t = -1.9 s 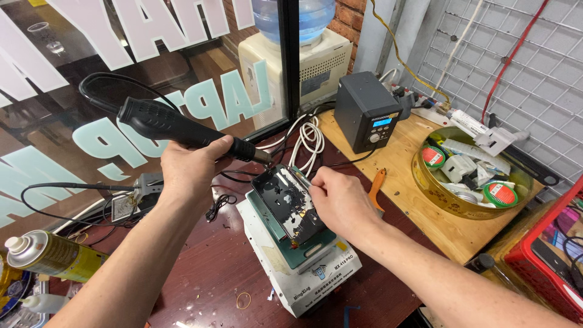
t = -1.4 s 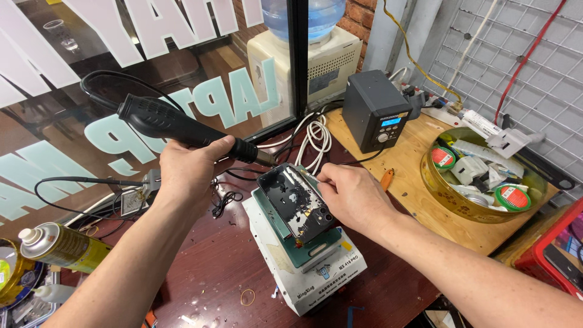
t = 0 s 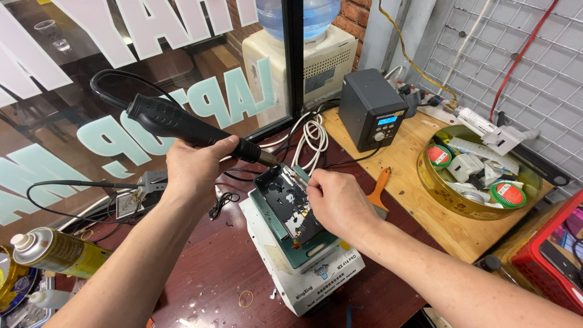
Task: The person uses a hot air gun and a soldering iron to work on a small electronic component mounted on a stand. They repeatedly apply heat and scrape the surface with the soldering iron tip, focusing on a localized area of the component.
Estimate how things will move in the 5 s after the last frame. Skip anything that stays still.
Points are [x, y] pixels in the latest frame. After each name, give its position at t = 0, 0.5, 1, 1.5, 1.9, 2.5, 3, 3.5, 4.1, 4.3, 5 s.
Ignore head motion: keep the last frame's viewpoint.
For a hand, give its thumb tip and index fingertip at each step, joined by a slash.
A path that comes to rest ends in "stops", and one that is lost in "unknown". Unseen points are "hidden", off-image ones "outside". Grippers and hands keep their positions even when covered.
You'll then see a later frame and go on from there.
black hot air gun: [195, 130] [198, 130] [186, 128] [193, 136] [193, 139] [191, 142] [171, 158] [173, 154] [174, 151] [178, 148] [180, 153]
thin metal scraping tool: [302, 182] [299, 181] [308, 182] [306, 168] [308, 166] [301, 166] [303, 170] [298, 175] stops
left hand: [233, 139]/[220, 133] [235, 139]/[222, 133] [226, 136]/[218, 132] [231, 145]/[218, 141] [233, 148]/[222, 144] [230, 146]/[217, 140] [214, 154]/[198, 155] [217, 153]/[200, 154] [216, 157]/[202, 156] [220, 153]/[208, 152] [220, 154]/[208, 154]
right hand: [310, 187]/[311, 191] [306, 187]/[307, 192] [316, 187]/[316, 186] [321, 169]/[321, 166] [321, 164]/[321, 162] [314, 162]/[312, 161] [317, 173]/[307, 167] [311, 177]/[302, 176] [304, 185]/[298, 183] [308, 182]/[303, 176] [310, 184]/[304, 184]

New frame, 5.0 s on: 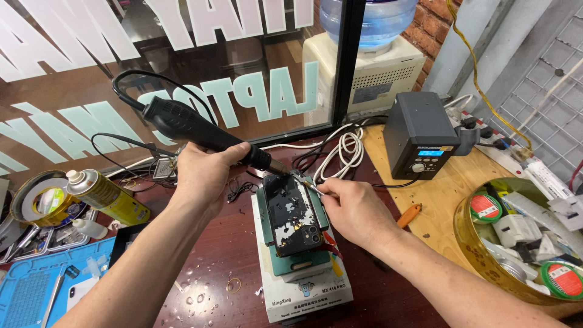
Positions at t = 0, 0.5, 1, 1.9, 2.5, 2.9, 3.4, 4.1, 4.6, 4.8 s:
black hot air gun: [210, 136] [204, 138] [195, 146] [211, 134] [212, 140] [205, 149] [204, 146] [199, 143] [205, 145] [205, 147]
thin metal scraping tool: [313, 188] [317, 189] [311, 182] [337, 186] [335, 197] [320, 190] [316, 189] [325, 183] stops
left hand: [245, 145]/[235, 143] [238, 146]/[229, 145] [231, 153]/[219, 149] [243, 144]/[235, 139] [246, 150]/[237, 147] [241, 155]/[229, 151] [241, 154]/[227, 148] [237, 151]/[228, 150] [240, 154]/[228, 150] [241, 155]/[227, 151]
right hand: [325, 197]/[320, 195] [328, 192]/[323, 187] [325, 182]/[322, 181] [347, 197]/[347, 191] [347, 207]/[346, 198] [335, 196]/[331, 193] [331, 194]/[331, 194] [337, 191]/[336, 186] [335, 186]/[331, 184] [336, 181]/[330, 179]

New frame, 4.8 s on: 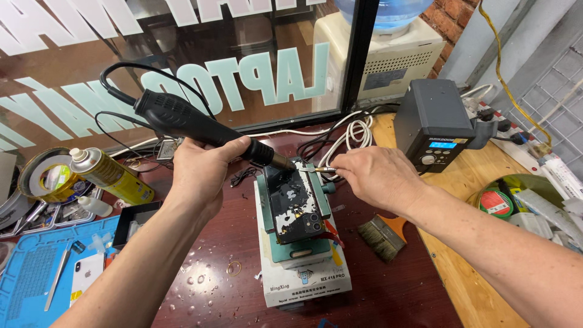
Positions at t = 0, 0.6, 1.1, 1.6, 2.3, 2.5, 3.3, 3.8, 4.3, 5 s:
black hot air gun: [208, 130] [178, 129] [201, 129] [183, 126] [197, 134] [202, 134] [139, 133] [195, 134] [201, 133] [171, 126]
left hand: [244, 140]/[230, 135] [215, 131]/[204, 125] [239, 140]/[226, 132] [215, 124]/[211, 125] [230, 141]/[221, 138] [235, 140]/[224, 137] [162, 132]/[158, 131] [225, 140]/[219, 137] [232, 138]/[223, 136] [199, 127]/[196, 126]
right hand: [341, 171]/[335, 168] [341, 171]/[335, 167] [337, 163]/[332, 160] [341, 167]/[337, 165] [336, 167]/[332, 164] [338, 165]/[333, 162] [337, 170]/[335, 167] [329, 171]/[328, 170] [329, 171]/[327, 169] [338, 175]/[335, 171]

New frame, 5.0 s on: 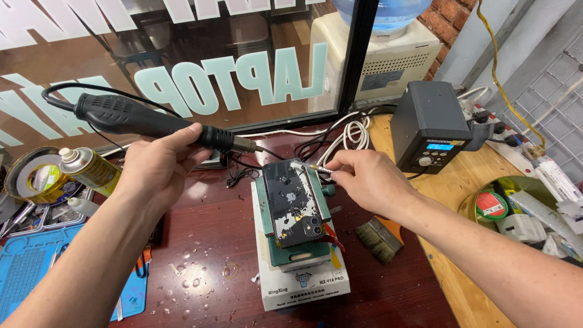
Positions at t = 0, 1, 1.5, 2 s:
black hot air gun: [166, 126] [190, 128] [201, 128] [195, 126]
thin metal scraping tool: [322, 169] [322, 168] [318, 168] [326, 157]
left hand: [195, 126]/[191, 125] [223, 135]/[216, 132] [233, 136]/[221, 132] [227, 134]/[217, 132]

